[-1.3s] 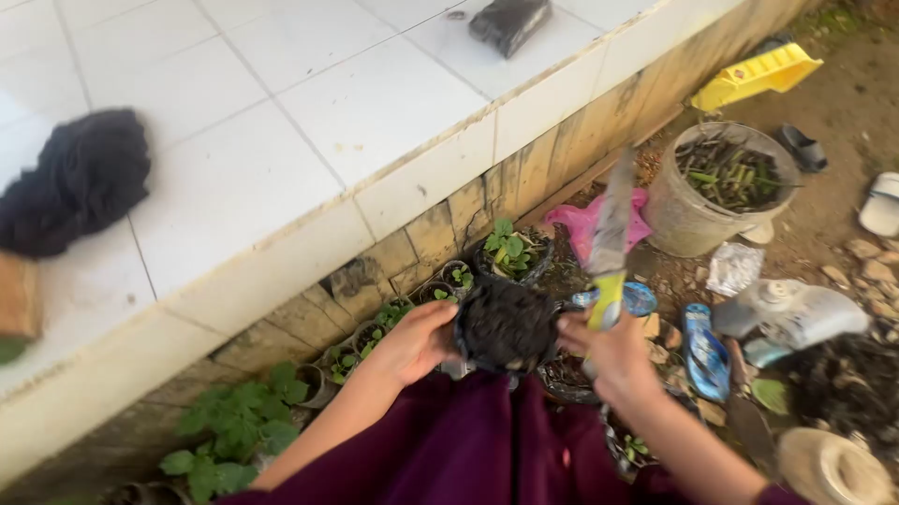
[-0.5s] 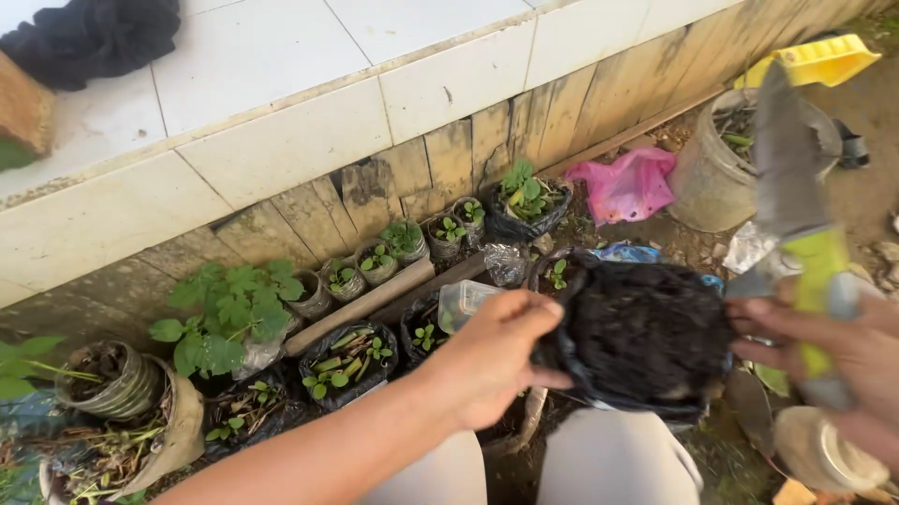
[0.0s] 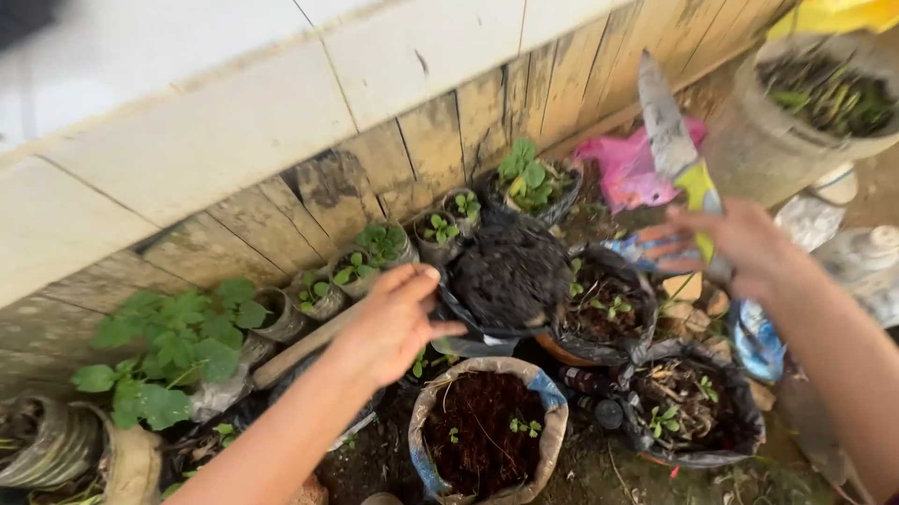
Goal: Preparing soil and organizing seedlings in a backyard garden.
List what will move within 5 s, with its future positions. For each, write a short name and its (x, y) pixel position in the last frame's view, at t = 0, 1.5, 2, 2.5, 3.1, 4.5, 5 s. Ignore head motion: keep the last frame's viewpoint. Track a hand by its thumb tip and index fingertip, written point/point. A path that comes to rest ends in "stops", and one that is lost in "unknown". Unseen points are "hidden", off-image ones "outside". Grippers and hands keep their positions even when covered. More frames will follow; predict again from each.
small black bag of dark soil: (506, 278) (412, 201) (369, 221) (422, 242) (465, 251) (490, 267) (493, 268)
knife with yellow-green handle: (684, 166) (639, 255) stops
crumpled dirty clear plastic: (555, 243) (555, 243) (555, 243) (555, 243) (555, 243) (580, 231) (648, 193)
left hand: (434, 273)/(444, 274) (345, 224)/(348, 224) (301, 252)/(308, 250) (354, 258)/(363, 256) (406, 250)/(413, 246) (442, 263)/(446, 261) (446, 262)/(451, 262)
right hand: (672, 204)/(662, 206) (542, 245)/(540, 243) (489, 257)/(477, 255) (474, 250)/(461, 242) (496, 223)/(484, 221) (548, 265)/(545, 252) (628, 197)/(641, 202)

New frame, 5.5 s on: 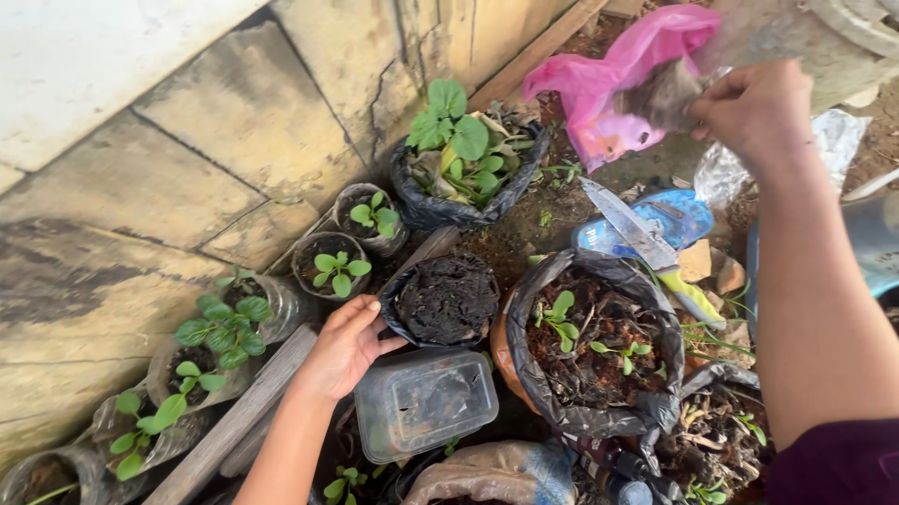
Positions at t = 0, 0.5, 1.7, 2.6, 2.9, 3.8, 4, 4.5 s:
small black bag of dark soil: (442, 300) (442, 302) (436, 281) (429, 283) (425, 297) stops
clear plastic container: (426, 403) (426, 403) (426, 403) (426, 403) (426, 403) (412, 381) (410, 360) (428, 359)
crumpled dirty clear plastic: (666, 98) (597, 146) stops
left hand: (375, 303)/(380, 302) (373, 298)/(380, 297) (386, 289)/(383, 293) (380, 292)/(388, 293) (410, 378)/(350, 304) (415, 411)/(353, 314) (400, 367)/(348, 306) (404, 383)/(400, 341)
right hand: (695, 104)/(704, 107) (669, 144)/(670, 120) (497, 283)/(478, 203) (538, 292)/(530, 240) (533, 283)/(518, 268) (427, 462)/(420, 359) (427, 421)/(443, 321) (444, 408)/(476, 301)

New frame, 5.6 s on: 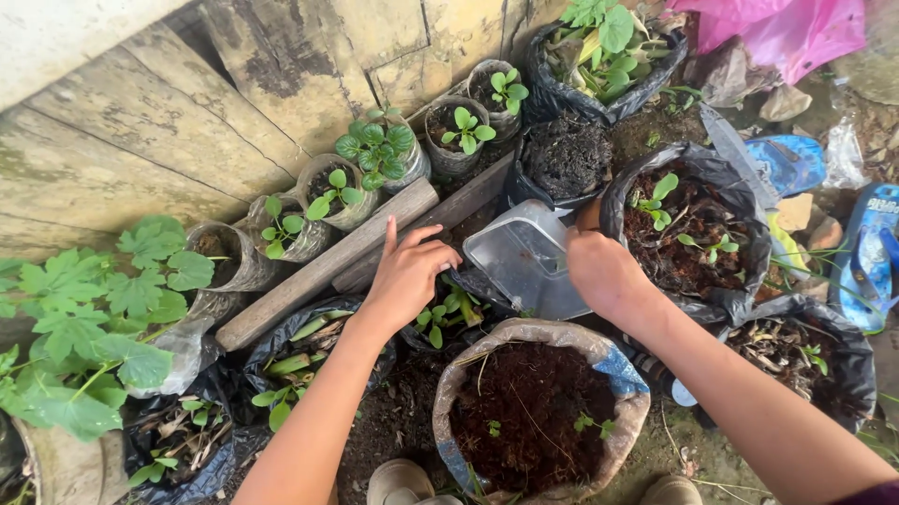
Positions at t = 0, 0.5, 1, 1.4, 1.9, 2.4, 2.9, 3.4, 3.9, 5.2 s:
clear plastic container: (527, 261) (532, 266) (527, 274) (537, 277) (542, 278) (539, 268) (539, 268) (534, 271) (527, 275) (620, 295)
beige and blue sack planter: (537, 414) (537, 414) (537, 414) (537, 414) (537, 414) (544, 426) (536, 427) (468, 439) stops
left hand: (429, 272)/(453, 270) (488, 182)/(484, 177) (519, 184)/(506, 193) (487, 189)/(480, 172) (413, 372)/(414, 346) (456, 448)/(455, 421) (432, 447)/(437, 444) (367, 457)/(364, 421) (355, 382)/(369, 363) (516, 306)/(530, 296)
right hand: (585, 263)/(582, 249) (589, 259)/(576, 233) (581, 261)/(580, 263) (586, 261)/(590, 260) (568, 257)/(578, 232) (603, 343)/(609, 341) (612, 376)/(609, 364) (566, 336)/(574, 330) (605, 287)/(608, 269) (664, 321)/(671, 337)

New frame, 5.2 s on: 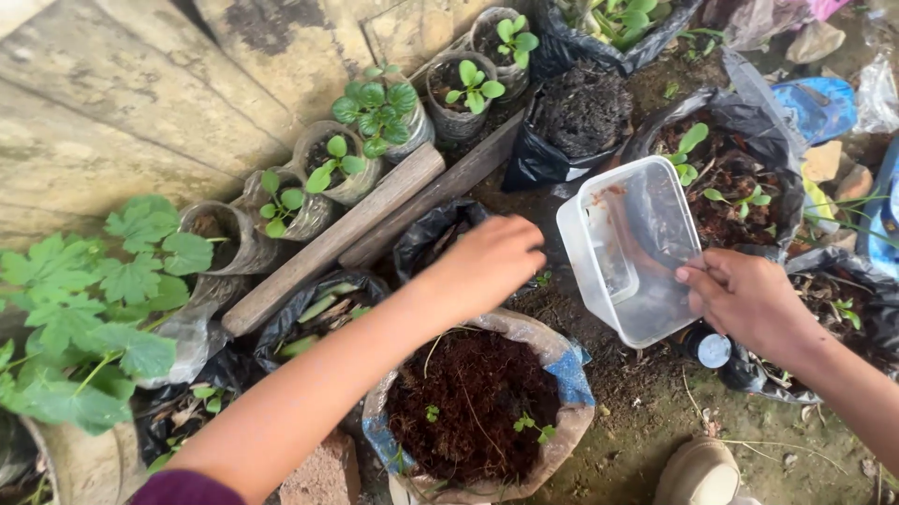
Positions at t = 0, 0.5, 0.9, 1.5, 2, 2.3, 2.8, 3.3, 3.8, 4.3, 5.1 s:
clear plastic container: (632, 250) (603, 250) (599, 242) (578, 244) (577, 244) (592, 239) (585, 223) (578, 235) (577, 233) (574, 241) (578, 244)
orange pot with black liner and seedlings: (716, 180) (716, 180) (716, 180) (716, 180) (716, 180) (716, 180) (716, 180) (716, 180) (716, 180) (716, 180) (691, 187)
left hand: (519, 265)/(534, 254) (529, 286)/(530, 276) (544, 282)/(556, 261) (514, 280)/(524, 285) (518, 282)/(530, 285) (538, 272)/(557, 272) (534, 270)/(544, 271) (516, 244)/(529, 233) (511, 244)/(515, 222) (530, 243)/(550, 207) (615, 184)/(611, 188)
right hand: (680, 274)/(688, 291) (664, 277)/(662, 281) (652, 263)/(650, 276) (636, 251)/(638, 251) (613, 278)/(644, 270) (624, 330)/(609, 278) (642, 282)/(625, 262) (621, 289)/(598, 260) (608, 309)/(607, 257) (645, 328)/(616, 299) (754, 121)/(756, 116)

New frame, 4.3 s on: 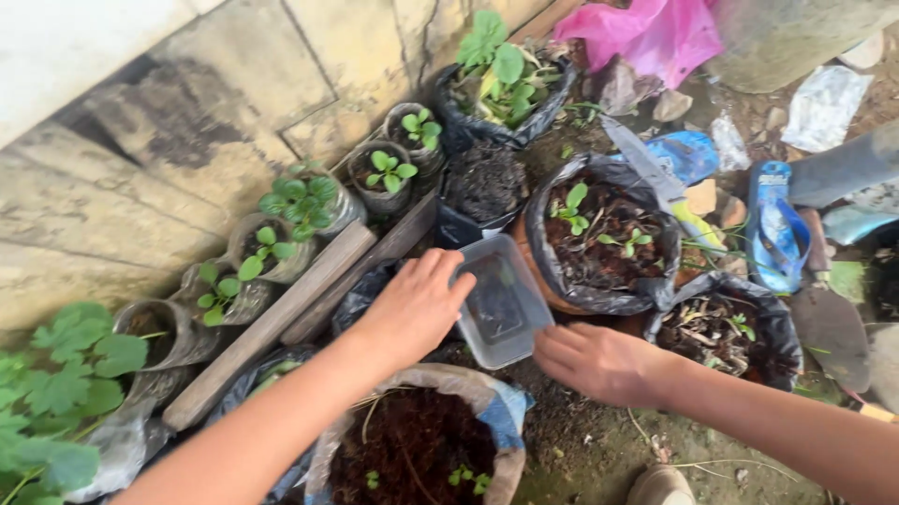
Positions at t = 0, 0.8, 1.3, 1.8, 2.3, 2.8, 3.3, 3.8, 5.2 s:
clear plastic container: (499, 300) (503, 303) (503, 303) (503, 303) (498, 296) (520, 274) (535, 282) stops
orange pot with black liner and seedlings: (601, 236) (596, 240) (591, 171) stops
tuft of grassy weeds: hidden hidden (658, 258) (658, 258) (658, 258) (658, 258) (658, 258) (658, 258) (631, 259)
left hand: (454, 309)/(466, 275) (528, 245)/(526, 249) (524, 189)/(526, 194) (533, 156)/(522, 188) (429, 196)/(417, 210) (458, 263)/(441, 275) (544, 291)/(533, 301) (635, 314)/(625, 320) (534, 282)/(530, 278)
right hand: (571, 373)/(541, 349) (635, 180)/(638, 175) (621, 105)/(625, 104) (688, 107)/(700, 102) (538, 294)/(534, 299) (565, 265)/(569, 272) (768, 270)/(810, 224) (771, 302)/(765, 276) (617, 285)/(618, 278)

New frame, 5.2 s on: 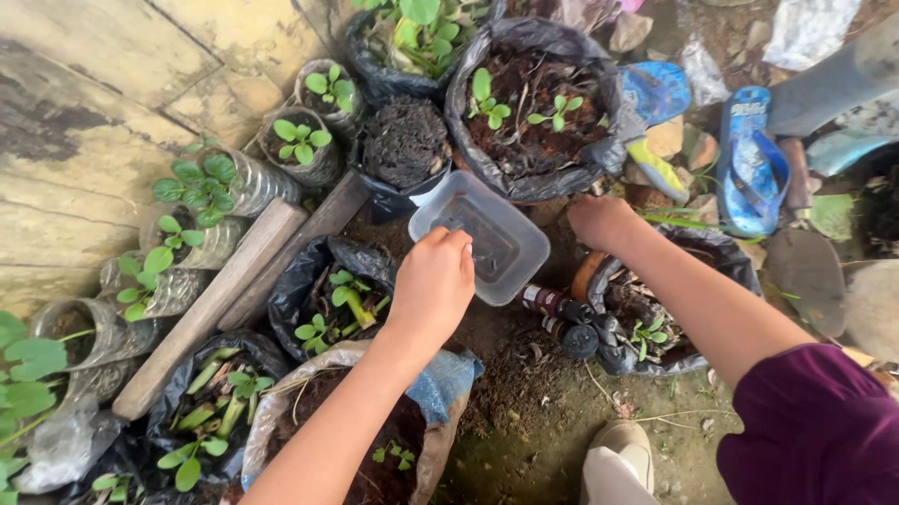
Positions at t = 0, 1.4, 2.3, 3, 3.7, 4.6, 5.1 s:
tuft of grassy weeds: (597, 203) (524, 256) (673, 291) stops
left hand: (468, 249)/(465, 245) (499, 270)/(504, 263) (525, 283)/(521, 280) (551, 313)/(519, 310) (558, 325)/(527, 310) (556, 330)/(527, 310) (573, 339)/(543, 316)
right hand: (586, 231)/(587, 224) (584, 252)/(576, 236) (659, 452)/(657, 449) (774, 404)/(769, 410) (766, 403)/(771, 395) (748, 380)/(760, 367) (719, 378)/(723, 362)

